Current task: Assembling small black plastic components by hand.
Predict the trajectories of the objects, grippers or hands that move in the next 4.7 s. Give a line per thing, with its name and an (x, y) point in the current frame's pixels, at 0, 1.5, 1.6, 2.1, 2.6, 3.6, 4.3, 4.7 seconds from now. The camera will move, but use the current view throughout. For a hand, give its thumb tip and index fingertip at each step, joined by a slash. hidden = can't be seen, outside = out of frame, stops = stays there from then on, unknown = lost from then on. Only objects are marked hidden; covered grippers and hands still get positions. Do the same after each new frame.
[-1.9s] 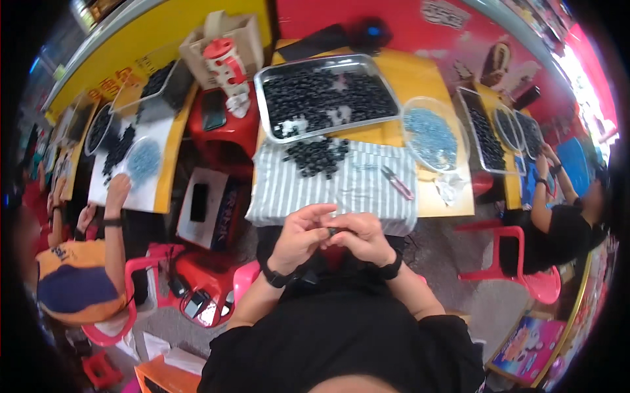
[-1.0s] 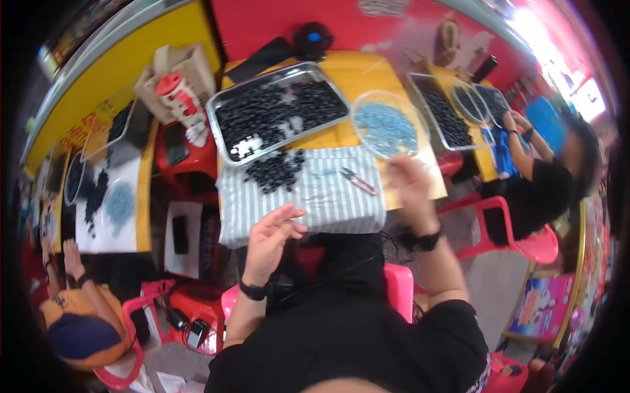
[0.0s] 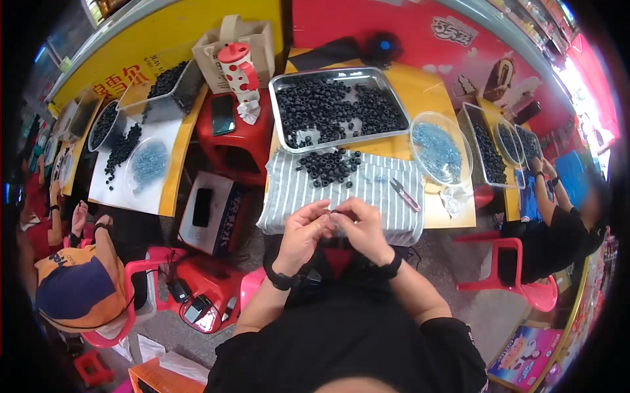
small black plastic ring component: (332, 213) (341, 222) (344, 222) (325, 216) (327, 215) (334, 215) (345, 229) (340, 241)
small black plastic cap: hidden hidden hidden hidden (356, 154) (355, 214) (348, 230) (343, 243)
left hand: (324, 216)/(330, 207) (334, 222)/(343, 214) (332, 224)/(343, 217) (318, 216)/(327, 208) (319, 215)/(327, 208) (328, 214)/(336, 208) (339, 229)/(346, 216) (340, 243)/(348, 218)
right hand: (335, 214)/(338, 213) (344, 223)/(347, 222) (343, 226)/(346, 224) (352, 167)/(349, 165) (362, 172)/(359, 172) (355, 217)/(358, 215) (347, 239)/(350, 230) (344, 252)/(343, 244)

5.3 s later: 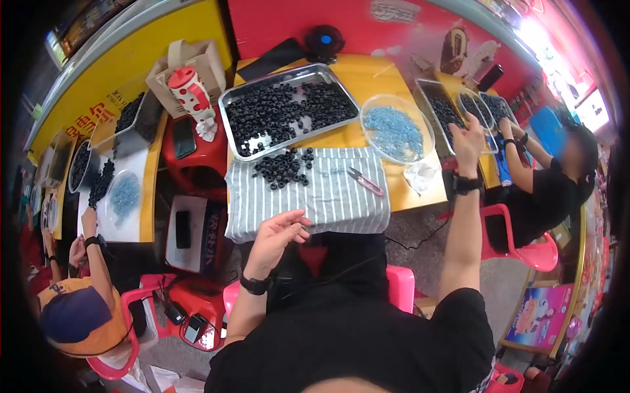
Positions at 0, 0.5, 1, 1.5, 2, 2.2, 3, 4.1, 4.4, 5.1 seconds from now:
small black plastic ring component: hidden hidden (302, 220) (287, 220) (287, 219) (287, 219) (300, 214) (307, 208) (315, 204) (314, 205)
left hand: (296, 226)/(303, 212) (293, 222)/(299, 213) (296, 219)/(302, 210) (283, 221)/(287, 213) (282, 220)/(286, 213) (282, 220)/(286, 214) (295, 216)/(300, 209) (304, 210)/(309, 207) (312, 203)/(317, 203) (309, 199)/(311, 202)
right hand: (449, 124)/(459, 114) (316, 173)/(315, 167) (304, 219)/(300, 214) (298, 162)/(301, 159) (307, 161)/(305, 161) (309, 163)/(306, 162) (323, 202)/(321, 195) (327, 201)/(330, 197) (322, 206)/(322, 204) (322, 202)/(320, 201)

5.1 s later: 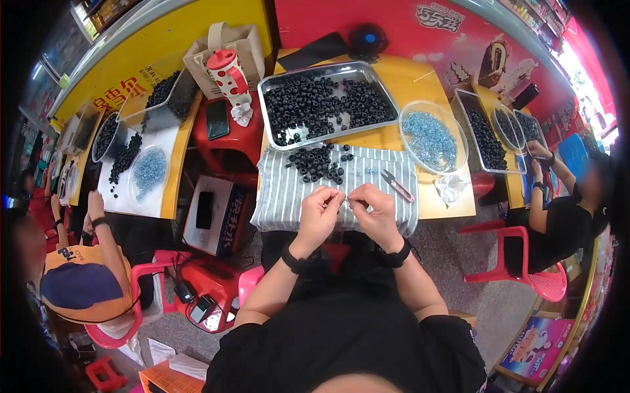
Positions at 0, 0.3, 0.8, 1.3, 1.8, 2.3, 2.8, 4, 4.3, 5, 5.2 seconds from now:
small black plastic ring component: (346, 203) (346, 203) (345, 203) hidden hidden hidden hidden (337, 210) (339, 210) (326, 202) (327, 202)
left hand: (342, 196)/(343, 198) (341, 196)/(342, 196) (341, 195)/(342, 193) (344, 187)/(346, 188) (353, 181)/(355, 178) (349, 173)/(351, 179) (335, 185)/(340, 180) (331, 213)/(338, 204) (334, 214)/(339, 205) (319, 203)/(325, 195) (321, 202)/(327, 196)
right hand: (354, 201)/(353, 199) (352, 201)/(351, 199) (350, 199)/(350, 198) (355, 192)/(355, 190) (363, 183)/(362, 182) (366, 185)/(365, 183) (371, 192)/(367, 185) (344, 214)/(346, 213) (343, 214)/(346, 213) (377, 191)/(378, 190) (370, 198)/(370, 193)

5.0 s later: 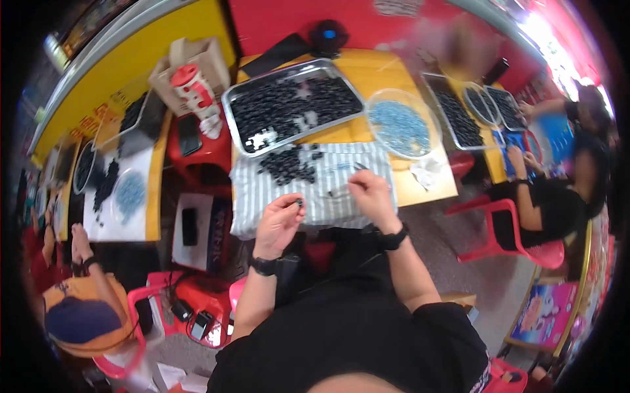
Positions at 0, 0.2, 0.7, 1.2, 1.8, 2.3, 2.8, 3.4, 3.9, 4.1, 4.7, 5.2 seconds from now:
small black plastic ring component: (300, 203) (301, 203) (305, 203) (313, 213) (320, 230) (320, 238) (327, 230) hidden hidden hidden hidden hidden
small black plastic cap: (331, 194) (331, 194) (321, 203) (316, 213) (322, 229) (322, 238) (329, 230) hidden hidden hidden hidden hidden
small black plastic ring component: hidden hidden hidden hidden hidden hidden hidden hidden hidden hidden (319, 201) (304, 201)
left hand: (294, 205)/(298, 196) (295, 204)/(301, 197) (300, 206)/(304, 198) (309, 216)/(313, 207) (316, 230)/(322, 200) (318, 240)/(326, 209) (322, 228)/(328, 202) (326, 234)/(329, 209) outside outside (317, 239)/(316, 236) (299, 202)/(306, 196)
right hand: (351, 185)/(351, 184) (345, 192)/(344, 188) (320, 205)/(325, 202) (312, 220)/(321, 215) (322, 241)/(314, 225) (318, 250)/(325, 238) (332, 244)/(325, 229) (361, 204)/(360, 194) (395, 162)/(397, 153) (331, 188)/(332, 180) (317, 206)/(322, 199) (333, 174)/(334, 169)

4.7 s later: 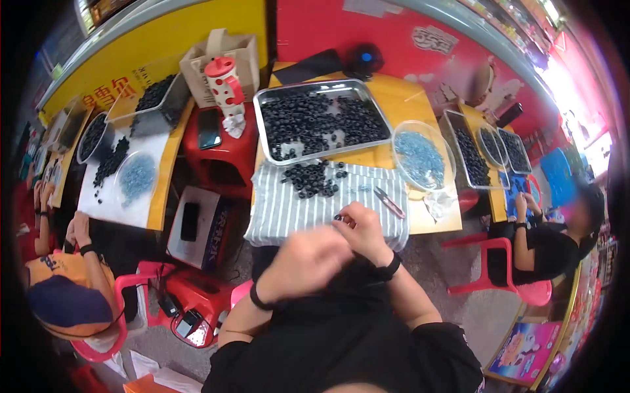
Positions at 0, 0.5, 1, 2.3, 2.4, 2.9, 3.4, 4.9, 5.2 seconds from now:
small black plastic ring component: (339, 218) (325, 216) (324, 216) (327, 218) (324, 215) (322, 213) (325, 217) (318, 211) (322, 215)
left hand: (343, 255)/(343, 253) (320, 216)/(327, 212) (319, 217)/(326, 210) (325, 224)/(327, 212) (321, 220)/(325, 210) (316, 214)/(324, 207) (319, 215)/(326, 215) (311, 210)/(318, 205) (315, 213)/(322, 210)
right hand: (336, 223)/(342, 217) (355, 194)/(356, 189) (348, 210)/(351, 208) (337, 219)/(334, 215) (337, 219)/(334, 216) (334, 220)/(333, 218) (333, 223)/(333, 220) (332, 184)/(331, 182) (333, 222)/(334, 218)

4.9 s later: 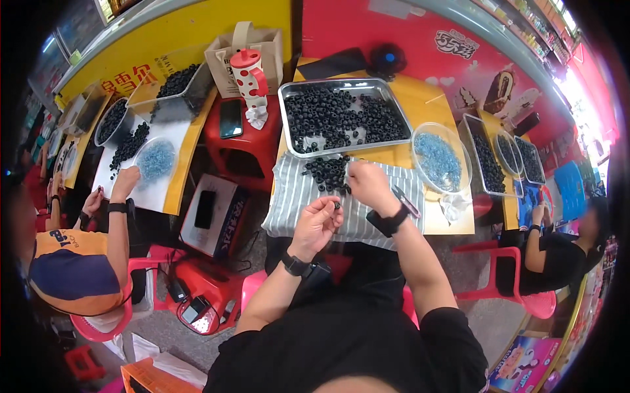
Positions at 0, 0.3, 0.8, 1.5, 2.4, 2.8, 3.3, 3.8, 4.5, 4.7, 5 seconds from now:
small black plastic ring component: (337, 205) (340, 209) (344, 214) (341, 221) (343, 212) (345, 212) (346, 212) (346, 216) hidden hidden hidden
left hand: (330, 203)/(337, 199) (333, 207)/(340, 204) (337, 212)/(344, 209) (338, 218)/(344, 202) (337, 212)/(345, 206) (339, 210)/(346, 207) (339, 212)/(346, 206) (340, 216)/(345, 204) (337, 213)/(346, 198) (339, 211)/(349, 199) (339, 212)/(349, 202)
right hand: (352, 179)/(351, 178) (351, 217)/(352, 213) (349, 221)/(351, 217) (342, 229)/(341, 218) (346, 219)/(350, 213) (349, 218)/(351, 217) (349, 219)/(352, 217) (348, 223)/(350, 216) (408, 200)/(411, 192) (484, 164)/(493, 154) (408, 176)/(411, 165)

